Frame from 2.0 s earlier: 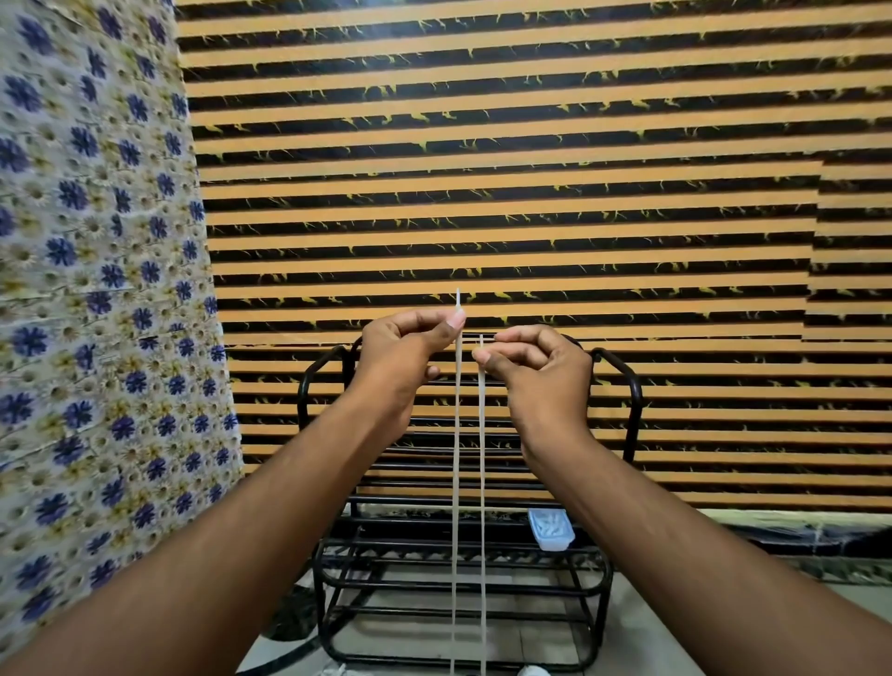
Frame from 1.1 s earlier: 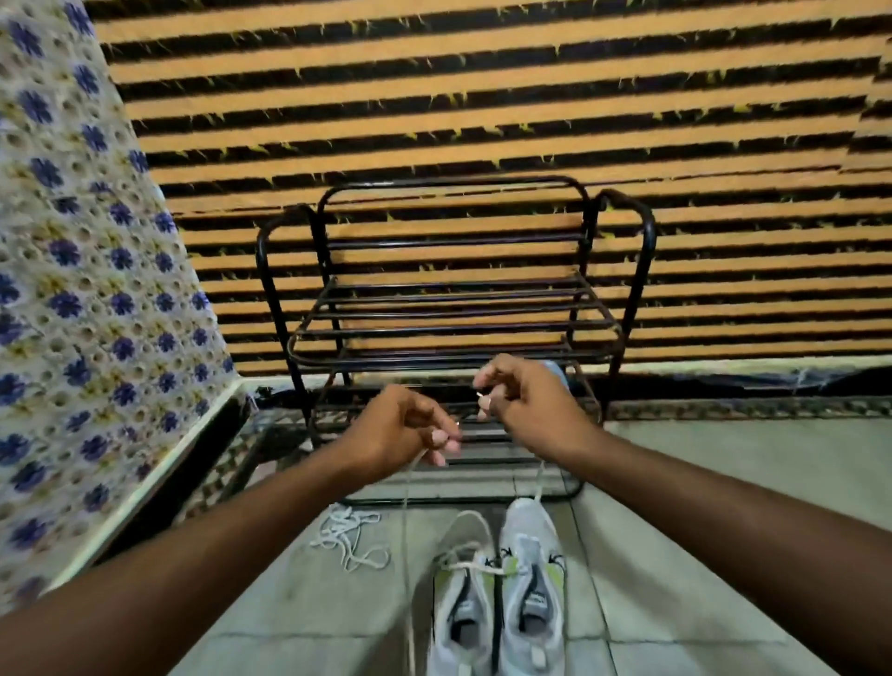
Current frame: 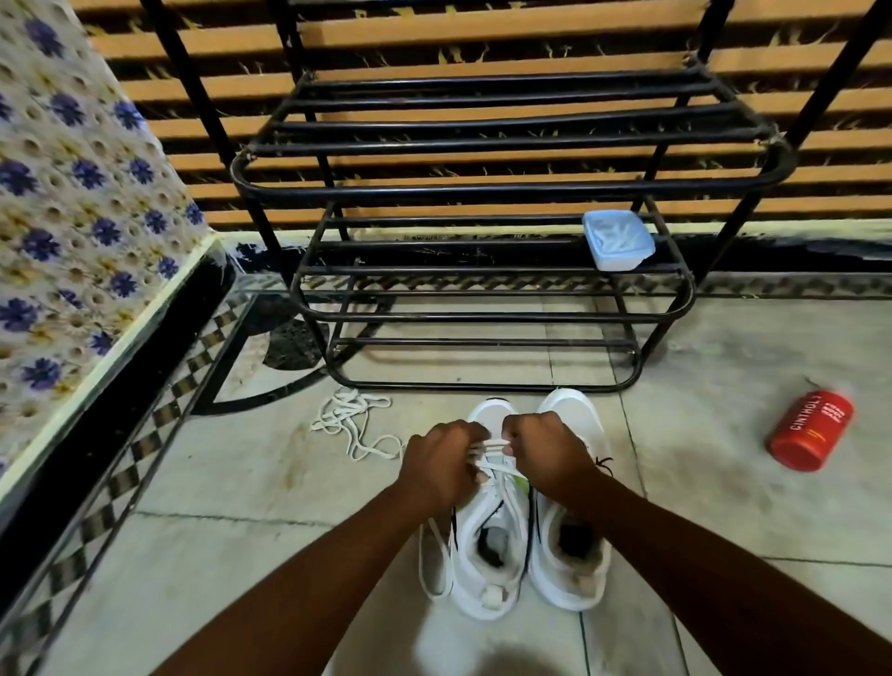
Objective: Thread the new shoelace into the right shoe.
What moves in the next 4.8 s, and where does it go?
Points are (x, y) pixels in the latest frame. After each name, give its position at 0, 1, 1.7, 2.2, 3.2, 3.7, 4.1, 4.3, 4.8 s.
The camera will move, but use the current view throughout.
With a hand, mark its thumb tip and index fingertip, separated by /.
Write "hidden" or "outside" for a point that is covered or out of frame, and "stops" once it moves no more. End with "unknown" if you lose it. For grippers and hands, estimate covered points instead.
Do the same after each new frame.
white shoelace: (488, 460) (505, 466) (500, 462) (471, 309) outside (591, 6) outside outside outside
white sneaker with green accents: (489, 516) (493, 522) (557, 557) stops
left hand: (478, 472)/(488, 435) (482, 479)/(486, 448) (481, 321)/(478, 290) outside unknown
right hand: (509, 446)/(509, 446) (539, 434)/(535, 434) (563, 306)/(531, 324) outside unknown

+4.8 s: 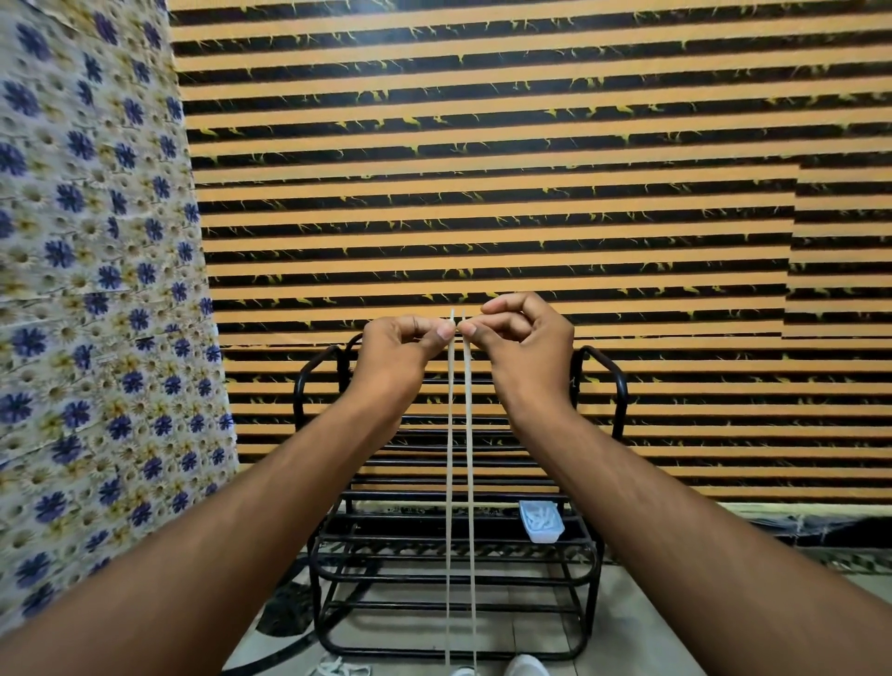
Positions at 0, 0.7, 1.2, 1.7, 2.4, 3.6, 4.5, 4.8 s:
white shoelace: (461, 495) (460, 499) (460, 664) outside outside outside outside outside
white sneaker with green accents: (464, 672) (464, 672) (464, 672) (464, 672) outside outside stops
left hand: (446, 325)/(457, 331) (432, 338)/(440, 340) (440, 484)/(439, 494) outside outside outside outside outside
right hand: (465, 325)/(487, 310) (485, 328)/(498, 316) (494, 480)/(494, 485) (481, 643)/(476, 642) outside outside outside outside

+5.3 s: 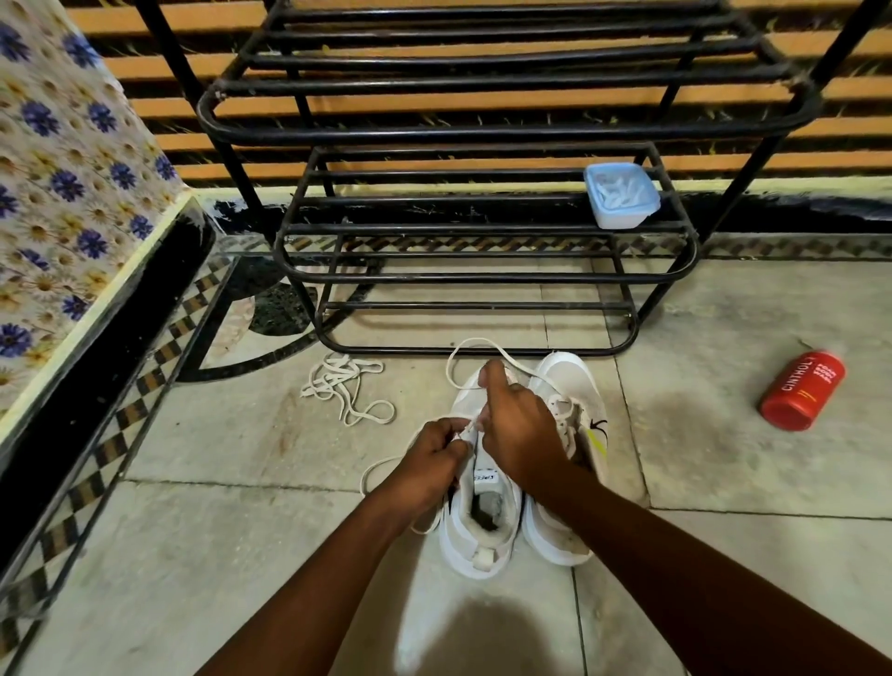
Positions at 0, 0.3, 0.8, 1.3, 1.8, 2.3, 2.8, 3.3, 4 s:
white shoelace: (464, 387) (467, 393) (494, 419) (459, 402) (464, 412) (465, 412) (478, 417) (453, 411) (434, 472)
left hand: (462, 441)/(474, 428) (455, 425)/(472, 435) (469, 426)/(474, 427) (392, 342)/(401, 325) (450, 394)/(447, 400) (447, 431)/(442, 421) (460, 417)/(457, 420) (412, 349)/(410, 359) (432, 430)/(423, 472)
right hand: (489, 424)/(482, 380) (491, 426)/(485, 399) (491, 478)/(488, 465) (491, 472)/(485, 467) (493, 476)/(485, 473) (494, 475)/(488, 471) (492, 472)/(484, 468) (494, 471)/(486, 468) (485, 469)/(486, 459)

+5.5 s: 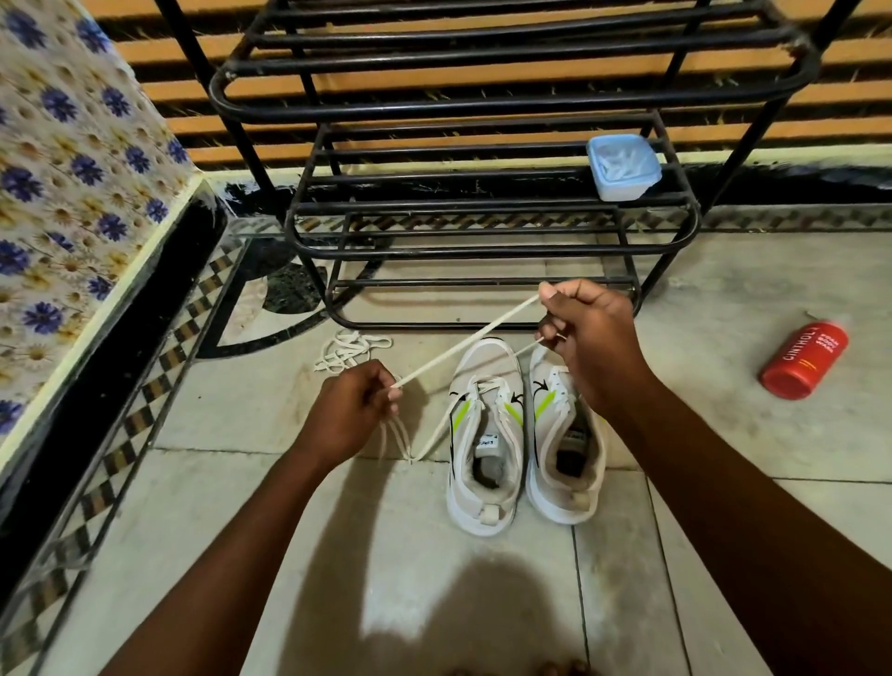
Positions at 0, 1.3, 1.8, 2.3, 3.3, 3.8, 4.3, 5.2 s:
white shoelace: (460, 347) (446, 373) (442, 375) (470, 377) (470, 386) (477, 386) (475, 386) (480, 379)
left hand: (392, 392)/(391, 399) (416, 385)/(419, 384) (446, 387)/(432, 385) (481, 395)/(474, 390) (492, 399)/(476, 390) (494, 403)/(484, 385) (486, 402)/(473, 379) (489, 408)/(497, 401)
right hand: (539, 291)/(545, 303) (492, 353)/(492, 348) (507, 373)/(508, 335) (492, 434)/(510, 414) (514, 415)/(526, 398) (509, 412)/(530, 421) (510, 425)/(525, 420) (511, 426)/(529, 416)

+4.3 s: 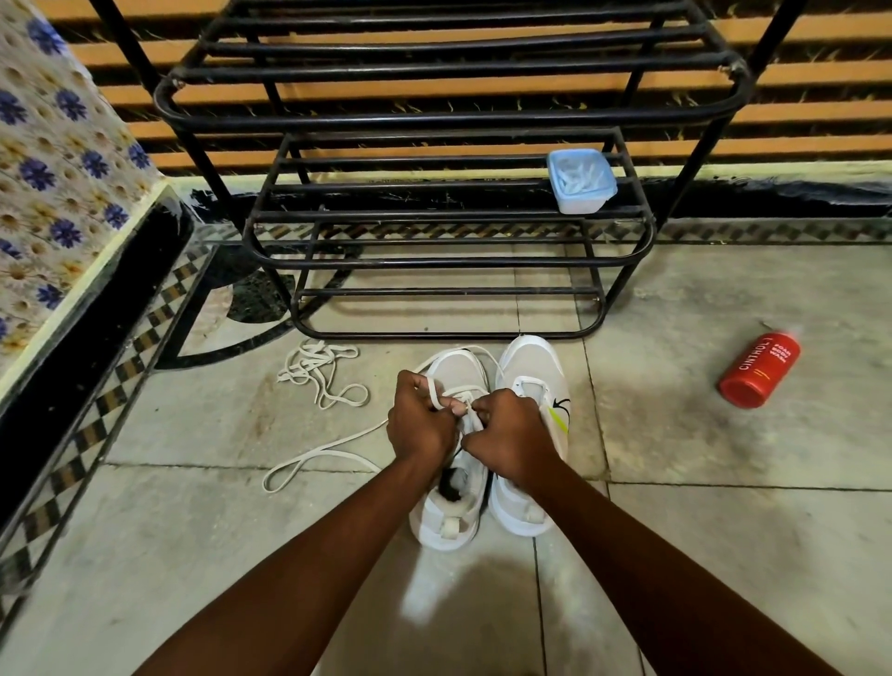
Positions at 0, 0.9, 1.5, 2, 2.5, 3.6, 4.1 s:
white shoelace: (438, 397) (442, 390) (448, 392) (444, 392) (440, 390) (446, 399) (458, 389)
left hand: (449, 413)/(435, 390) (451, 419)/(459, 412) (449, 421)/(461, 419) (447, 417)/(452, 402) (456, 408)/(442, 396) stops
right hand: (472, 436)/(485, 431) (472, 438)/(488, 427) (473, 439)/(484, 428) (473, 447)/(486, 435) (466, 453)/(481, 430) (462, 409)/(471, 388) (512, 355)/(499, 333)

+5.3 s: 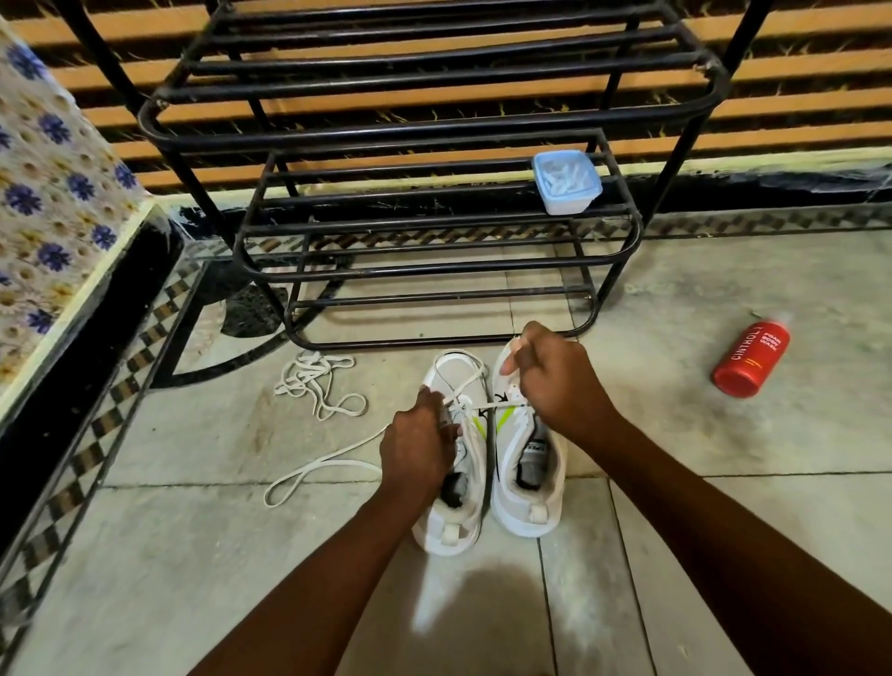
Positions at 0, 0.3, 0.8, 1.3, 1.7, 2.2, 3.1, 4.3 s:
white shoelace: (474, 401) (466, 391) (483, 418) (495, 378) (490, 387) (484, 379) (488, 349) (459, 394)
left hand: (451, 423)/(436, 397) (454, 420)/(436, 396) (448, 421)/(437, 395) (447, 422)/(434, 393) (449, 421)/(430, 390) (478, 403)/(478, 358) (401, 305)/(411, 303) (427, 418)/(443, 399)
right hand: (519, 344)/(521, 361) (508, 394)/(489, 382) (492, 327)/(497, 342) (513, 342)/(531, 349) (497, 353)/(524, 365) (517, 317)/(511, 311) (595, 414)/(592, 428) (516, 390)/(509, 393)

